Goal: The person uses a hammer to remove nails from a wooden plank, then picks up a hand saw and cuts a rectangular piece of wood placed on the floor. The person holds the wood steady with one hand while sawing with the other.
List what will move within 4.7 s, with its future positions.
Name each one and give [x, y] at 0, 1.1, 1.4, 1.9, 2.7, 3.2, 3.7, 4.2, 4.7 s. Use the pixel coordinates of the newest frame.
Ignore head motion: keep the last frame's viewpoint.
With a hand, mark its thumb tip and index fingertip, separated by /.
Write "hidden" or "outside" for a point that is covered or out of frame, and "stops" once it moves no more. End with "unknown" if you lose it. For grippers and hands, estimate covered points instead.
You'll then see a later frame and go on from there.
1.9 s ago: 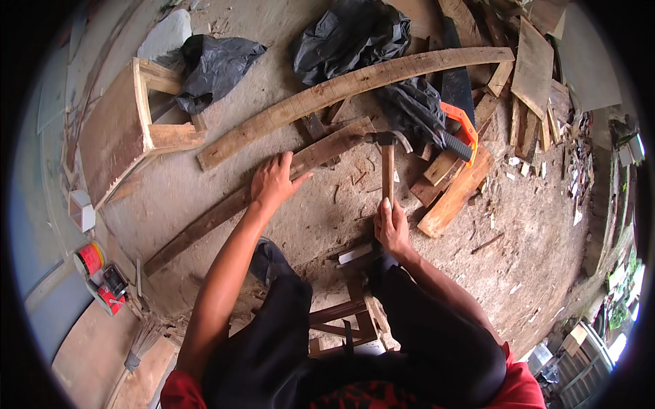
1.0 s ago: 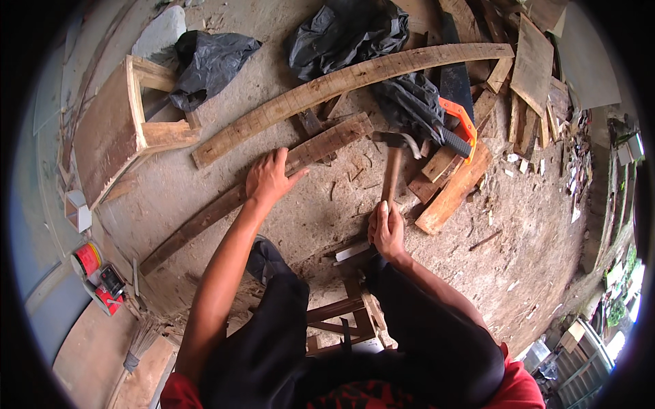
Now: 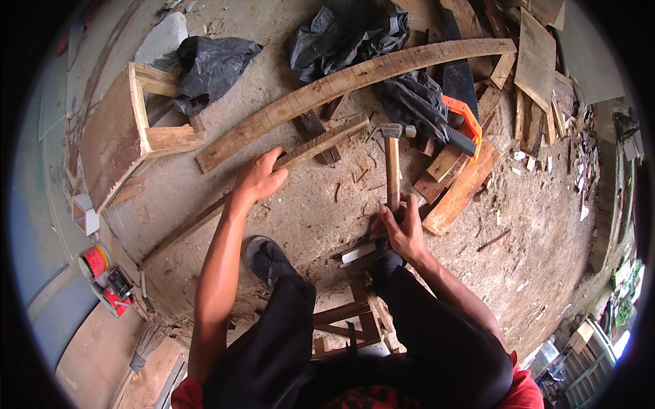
claw hammer with wooden handle: [393, 168] [374, 160] [381, 167] [370, 195] [369, 178] [369, 179] [375, 188] [381, 185] [384, 196]
shorter wooden plank: [256, 177] [255, 170] [261, 176] [262, 174] [265, 177] [265, 178] [260, 189] [260, 182] [270, 186]
left hand: [282, 170]/[277, 147] [277, 160]/[276, 145] [282, 175]/[277, 150] [272, 176]/[271, 159] [272, 183]/[276, 163] [275, 179]/[277, 164] [250, 213]/[241, 193] [224, 215]/[209, 213] [236, 215]/[218, 215]
right hand: [384, 206]/[393, 200] [358, 186]/[363, 193] [382, 199]/[391, 211] [397, 212]/[385, 224] [404, 187]/[391, 206] [402, 189]/[387, 209] [412, 213]/[398, 223] [413, 221]/[398, 226] [391, 231]/[383, 231]

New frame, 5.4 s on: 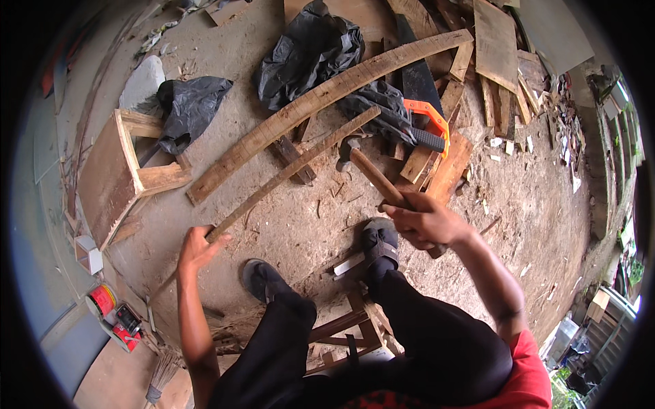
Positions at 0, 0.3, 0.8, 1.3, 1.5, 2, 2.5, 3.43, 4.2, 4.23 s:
claw hammer with wooden handle: [378, 180] [370, 218] [365, 181] [347, 185] [341, 186] [343, 187] [365, 182] [365, 189] [344, 192] [340, 196]
shorter wooden plank: [264, 190] [243, 211] [244, 198] [241, 215] [239, 215] [240, 210] [249, 200] [246, 203] [252, 220] [264, 219]
left hand: [231, 237]/[218, 236] [200, 244]/[189, 236] [212, 233]/[200, 232] [217, 247]/[206, 250] [216, 247]/[204, 252] [208, 249]/[194, 250] [215, 239]/[203, 245] [218, 239]/[205, 237] [225, 255]/[216, 264] [241, 251]/[233, 263]
right hand: [388, 209]/[400, 221] [404, 233]/[410, 248] [392, 199]/[404, 216] [369, 207]/[384, 223] [364, 208]/[378, 222] [365, 212]/[375, 211] [395, 201]/[398, 217] [396, 208]/[395, 227] [359, 218]/[366, 234] [346, 216]/[352, 233]

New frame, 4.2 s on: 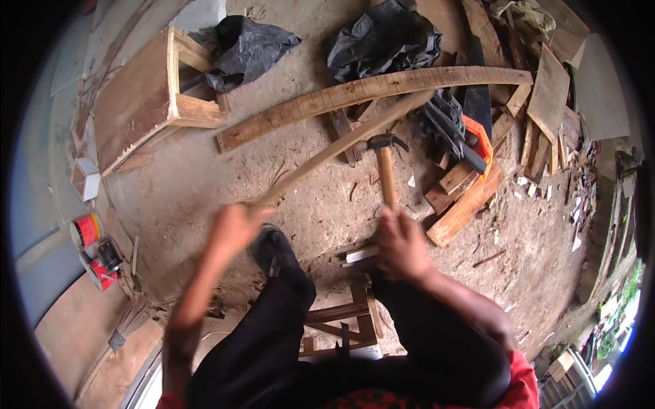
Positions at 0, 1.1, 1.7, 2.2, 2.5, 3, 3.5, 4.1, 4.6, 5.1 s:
claw hammer with wooden handle: [387, 179] [367, 198] [367, 202] [372, 185] [381, 183] [380, 192] [370, 190] [381, 187] [378, 190] [375, 192]
shorter wooden plank: [287, 182] [281, 143] stops
bent rusty nail: hidden [342, 161] [349, 182] [347, 161] [358, 161] [361, 156] [346, 158] [360, 161] [352, 160] [350, 161]
left hand: [261, 207]/[246, 218] [337, 172]/[337, 160] [346, 188]/[349, 181] [337, 159]/[340, 157] [350, 167]/[352, 161] [349, 159]/[354, 158] [344, 156]/[345, 166] [358, 167]/[355, 158] [347, 162]/[350, 158] [345, 161]/[346, 165]
right hand: [389, 200]/[387, 218] [381, 228]/[387, 215] [379, 231]/[388, 219] [382, 217]/[391, 210] [388, 215]/[396, 210] [382, 225]/[387, 222] [376, 225]/[384, 221] [381, 217]/[384, 211] [380, 222]/[384, 214] [378, 226]/[382, 217]

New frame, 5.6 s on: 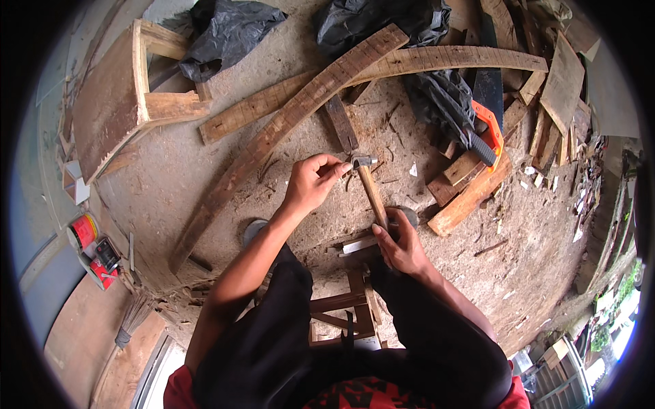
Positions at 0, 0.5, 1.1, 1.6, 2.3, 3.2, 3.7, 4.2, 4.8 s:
claw hammer with wooden handle: [372, 192] [371, 192] [373, 192] [378, 184] [366, 209] [372, 195] [372, 196] [382, 190] [380, 192]
bent rusty nail: [348, 164] [348, 162] [347, 175] [346, 164] [337, 189] [344, 175] [344, 176] [349, 172] [352, 173]
left hand: [347, 167]/[342, 172] [346, 164]/[344, 173] [340, 176]/[342, 169] [340, 169]/[342, 167] [332, 193]/[332, 194] [353, 192]/[342, 164] [352, 193]/[340, 167] [341, 184]/[338, 169] [357, 184]/[353, 161]
right hand: [376, 226]/[380, 216] [378, 227]/[383, 212] [377, 226]/[382, 214] [382, 220]/[386, 206] [378, 237]/[376, 232] [378, 230]/[385, 219] [377, 230]/[386, 217] stops

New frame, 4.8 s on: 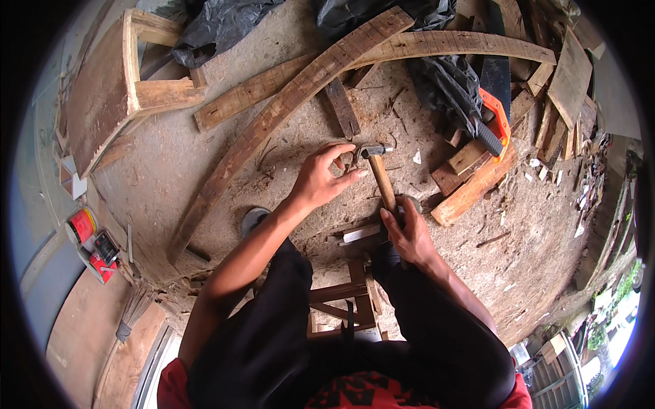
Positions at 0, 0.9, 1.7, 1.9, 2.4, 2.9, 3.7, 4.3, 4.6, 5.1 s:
claw hammer with wooden handle: [383, 180] [383, 181] [377, 187] [372, 191] [374, 185] [377, 181] [391, 176] [400, 179] [404, 175] [405, 168]
shorter wooden plank: [273, 113] [273, 113] [273, 113] [273, 113] [273, 113] [273, 113] [272, 113] [271, 156] [279, 153] [284, 149]
bent rusty nail: [354, 160] [351, 160] [349, 162] [349, 157] [344, 157] [339, 148] [299, 103] [273, 76] stops
left hand: [358, 171]/[355, 147] [347, 165]/[348, 158] [347, 161]/[348, 163] [347, 160]/[350, 162] [340, 157]/[344, 163] [337, 145]/[341, 158] [297, 120]/[274, 93] [252, 136]/[245, 123] [291, 161]/[276, 137] [296, 159]/[277, 135]
right hand: [385, 213]/[393, 205] [385, 213]/[392, 205] [383, 217]/[386, 220] [386, 217]/[385, 228] [383, 217]/[384, 222] [380, 214]/[385, 210] [388, 206]/[387, 207] [393, 206]/[392, 206] [399, 205]/[412, 189] [397, 107]/[403, 94]

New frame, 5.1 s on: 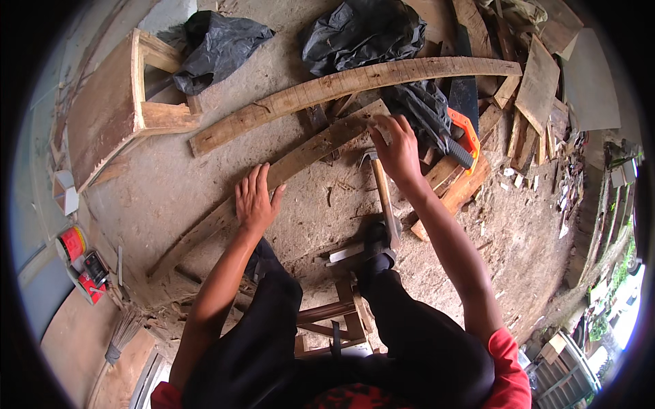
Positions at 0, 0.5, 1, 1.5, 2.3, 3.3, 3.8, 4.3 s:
shorter wooden plank: [271, 176] [272, 176] [272, 176] [272, 176] [259, 186] [295, 143] stops
left hand: [283, 185]/[265, 163] [283, 188]/[266, 165] [282, 187]/[265, 165] [281, 188]/[265, 166] [255, 207]/[238, 186] [257, 114]/[256, 105] [311, 150]/[306, 146] [290, 118]/[280, 87]
right hand: [373, 132]/[378, 120] [378, 117]/[380, 112] [368, 134]/[369, 125] [372, 136]/[375, 131] [380, 195]/[387, 178] [400, 192]/[411, 176] [385, 198]/[395, 182] [391, 203]/[395, 187]

